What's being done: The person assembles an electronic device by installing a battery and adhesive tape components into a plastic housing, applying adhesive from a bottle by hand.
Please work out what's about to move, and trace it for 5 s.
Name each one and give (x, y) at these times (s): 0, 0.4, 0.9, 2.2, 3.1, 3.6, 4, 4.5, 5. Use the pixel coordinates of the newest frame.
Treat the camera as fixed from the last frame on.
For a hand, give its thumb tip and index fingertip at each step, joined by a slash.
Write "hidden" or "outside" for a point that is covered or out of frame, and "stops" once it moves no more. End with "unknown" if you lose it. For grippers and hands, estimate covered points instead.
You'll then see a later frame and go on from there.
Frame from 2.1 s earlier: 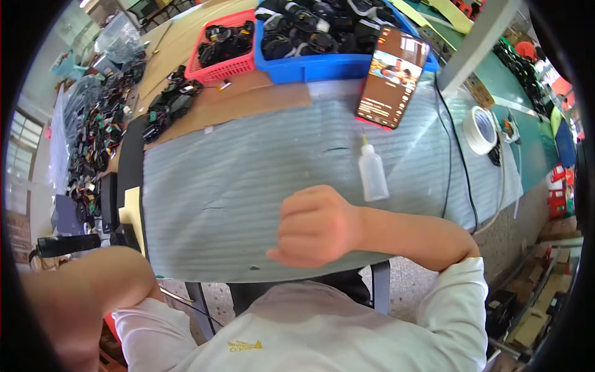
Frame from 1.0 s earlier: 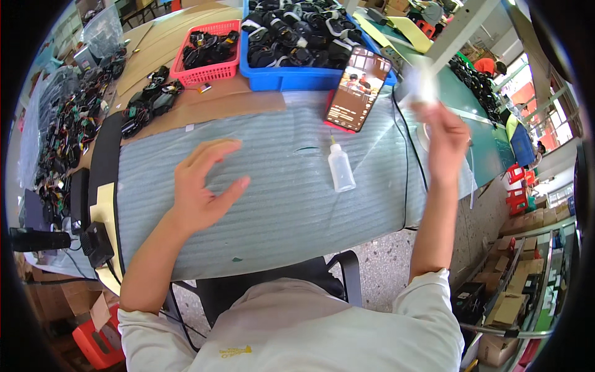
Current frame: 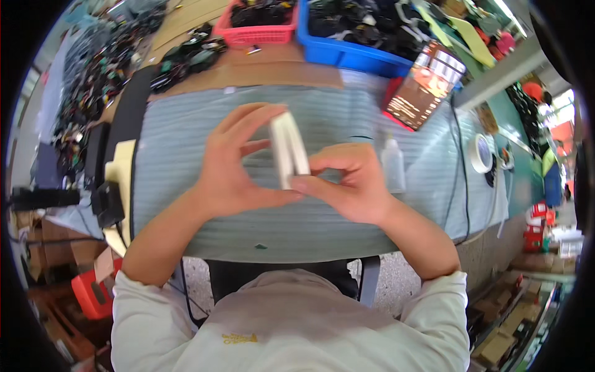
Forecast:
narrow white tape roll: (296, 149) (313, 140) (333, 196) (396, 169) (293, 150) (283, 160) (302, 159) (307, 173) (325, 165)
narrow white tape roll: (283, 153) (251, 124) (332, 207) (480, 149) stops
left hand: (292, 190)/(282, 107) (270, 160)/(248, 85) (282, 244)/(292, 130) (300, 218)/(315, 185) (292, 184)/(267, 114) (249, 133)/(261, 162) (284, 172)/(305, 171) (282, 193)/(309, 182) (282, 212)/(324, 158)
right hand: (292, 184)/(291, 175) (301, 171)/(308, 164) (350, 227)/(347, 217) (472, 148)/(475, 149) (338, 177)/(340, 159) (323, 183)/(339, 165) (319, 165)/(329, 149) (314, 173)/(309, 150) (352, 131)/(330, 129)

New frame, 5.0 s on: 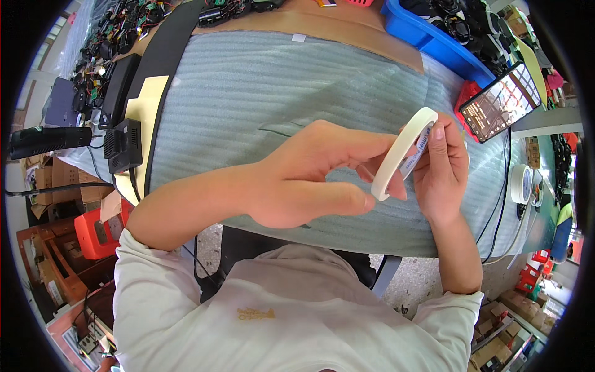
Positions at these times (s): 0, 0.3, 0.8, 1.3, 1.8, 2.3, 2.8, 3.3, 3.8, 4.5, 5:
narrow white tape roll: (405, 153) (406, 154) (402, 140) (391, 121) (385, 112) (370, 118) (365, 135) (369, 135) (367, 132) (373, 124) (400, 92)
left hand: (358, 198)/(414, 149) (374, 205)/(421, 147) (378, 194)/(419, 137) (378, 142)/(401, 98) (364, 106)/(393, 102) (375, 131)/(393, 139) (380, 143)/(373, 158) (380, 148)/(366, 165) (380, 140)/(381, 153) (367, 151)/(365, 160) (360, 106)/(355, 103)
right hand: (439, 127)/(417, 115) (426, 126)/(401, 125) (416, 128)/(391, 136) (405, 132)/(386, 151) (406, 133)/(385, 153) (403, 154)/(405, 151) (384, 176)/(391, 160) (381, 176)/(385, 167) (379, 174)/(392, 166) (367, 174)/(379, 172) (370, 209)/(397, 213)

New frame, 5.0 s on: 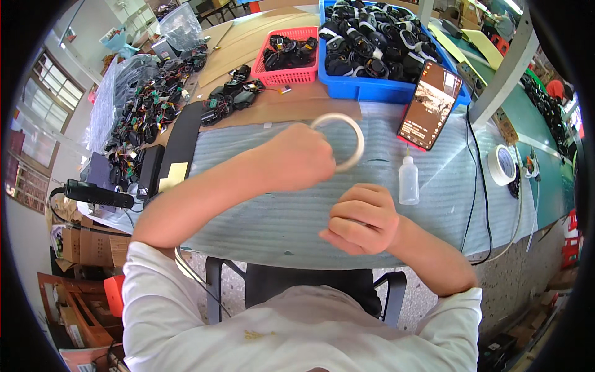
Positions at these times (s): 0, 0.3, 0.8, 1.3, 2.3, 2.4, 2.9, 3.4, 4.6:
black plastic housing with wired battery: (220, 104) (220, 104) (240, 104) (316, 140) (329, 188) (326, 183) (325, 172) (324, 167) (332, 170)
left hand: (315, 162)/(311, 161) (292, 149)/(306, 138) (233, 112)/(232, 103) (285, 131)/(282, 103) (314, 189)/(318, 160) (306, 179)/(302, 142) (308, 185)/(315, 158) (312, 179)/(319, 158) (309, 186)/(317, 156)
right hand: (324, 227)/(339, 223) (331, 219)/(345, 218) (329, 207)/(341, 207) (313, 158)/(320, 122) (325, 179)/(333, 148) (328, 194)/(331, 145) (353, 169)/(354, 152) (324, 181)/(329, 176) (323, 182)/(328, 170)

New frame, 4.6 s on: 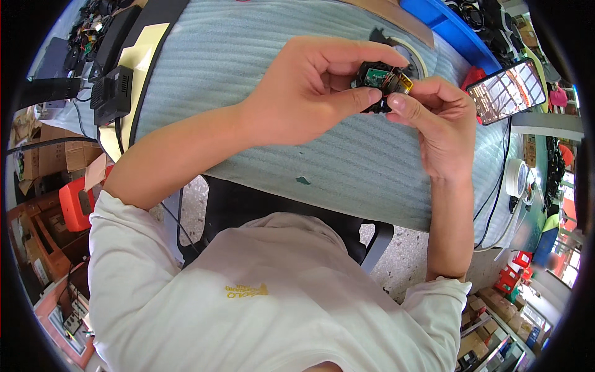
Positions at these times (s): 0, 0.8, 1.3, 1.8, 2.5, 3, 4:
black plastic housing with wired battery: (381, 85) (384, 68) (400, 71) (384, 92) (382, 69) (383, 67) (382, 85)
left hand: (373, 94)/(402, 61) (373, 64)/(388, 41) (375, 95)/(405, 57) (355, 111)/(398, 74) (369, 84)/(391, 45) (370, 92)/(390, 47) (375, 105)/(400, 72)
right hand: (391, 97)/(399, 85) (411, 85)/(430, 78) (393, 99)/(399, 77) (386, 112)/(400, 99) (409, 112)/(408, 100) (409, 108)/(409, 95) (391, 126)/(395, 99)

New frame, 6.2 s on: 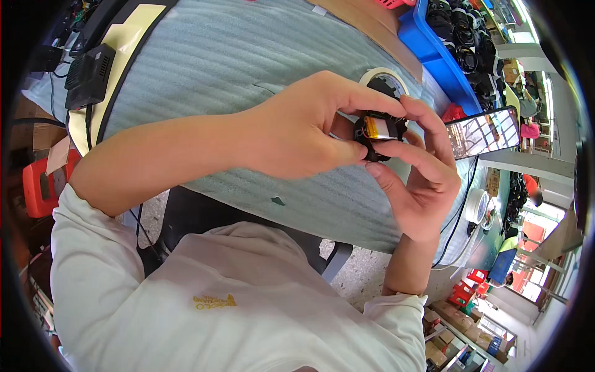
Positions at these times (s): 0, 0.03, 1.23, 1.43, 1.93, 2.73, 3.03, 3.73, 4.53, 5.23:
black plastic housing with wired battery: (379, 130) (379, 130) (379, 134) (373, 127) (375, 116) (378, 126) (361, 134) (329, 94) (342, 105) (353, 147)
left hand: (366, 154)/(408, 117) (367, 153)/(408, 117) (375, 160)/(403, 109) (368, 162)/(397, 108) (345, 151)/(389, 85) (331, 147)/(370, 117) (344, 176)/(371, 130) (343, 103)/(357, 78) (347, 113)/(352, 92) (353, 170)/(379, 155)
right hand: (366, 164)/(377, 144) (367, 165)/(378, 144) (374, 164)/(399, 141) (406, 158)/(449, 127) (401, 139)/(452, 110) (402, 129)/(425, 105) (386, 128)/(410, 103) (457, 136)/(492, 132) (344, 159)/(358, 160) (371, 175)/(391, 167)

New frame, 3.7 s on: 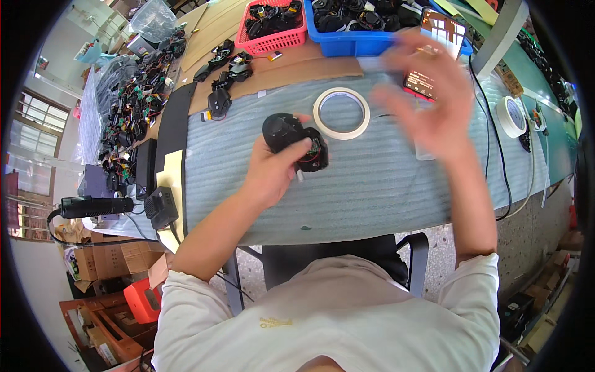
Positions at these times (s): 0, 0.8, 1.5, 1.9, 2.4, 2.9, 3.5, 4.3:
black plastic housing with wired battery: (297, 144) (301, 147) (312, 170) (318, 192) (324, 163) (329, 138) (337, 162) (340, 163)
small black foam pad: hidden hidden hidden hidden hidden hidden (278, 103) (352, 128)
left hand: (307, 143)/(310, 119) (311, 148)/(307, 133) (333, 182)/(337, 161) (325, 148)/(331, 162) (307, 128)/(321, 137) (332, 136)/(332, 148) (309, 124)/(318, 123) (323, 166)/(327, 158)
right hand: (377, 98)/(389, 67) (327, 178)/(332, 173) (340, 178)/(329, 166) (348, 139)/(345, 127) (170, 160)/(170, 148) (165, 172)/(167, 171) (292, 94)/(276, 98) (362, 142)/(360, 130)

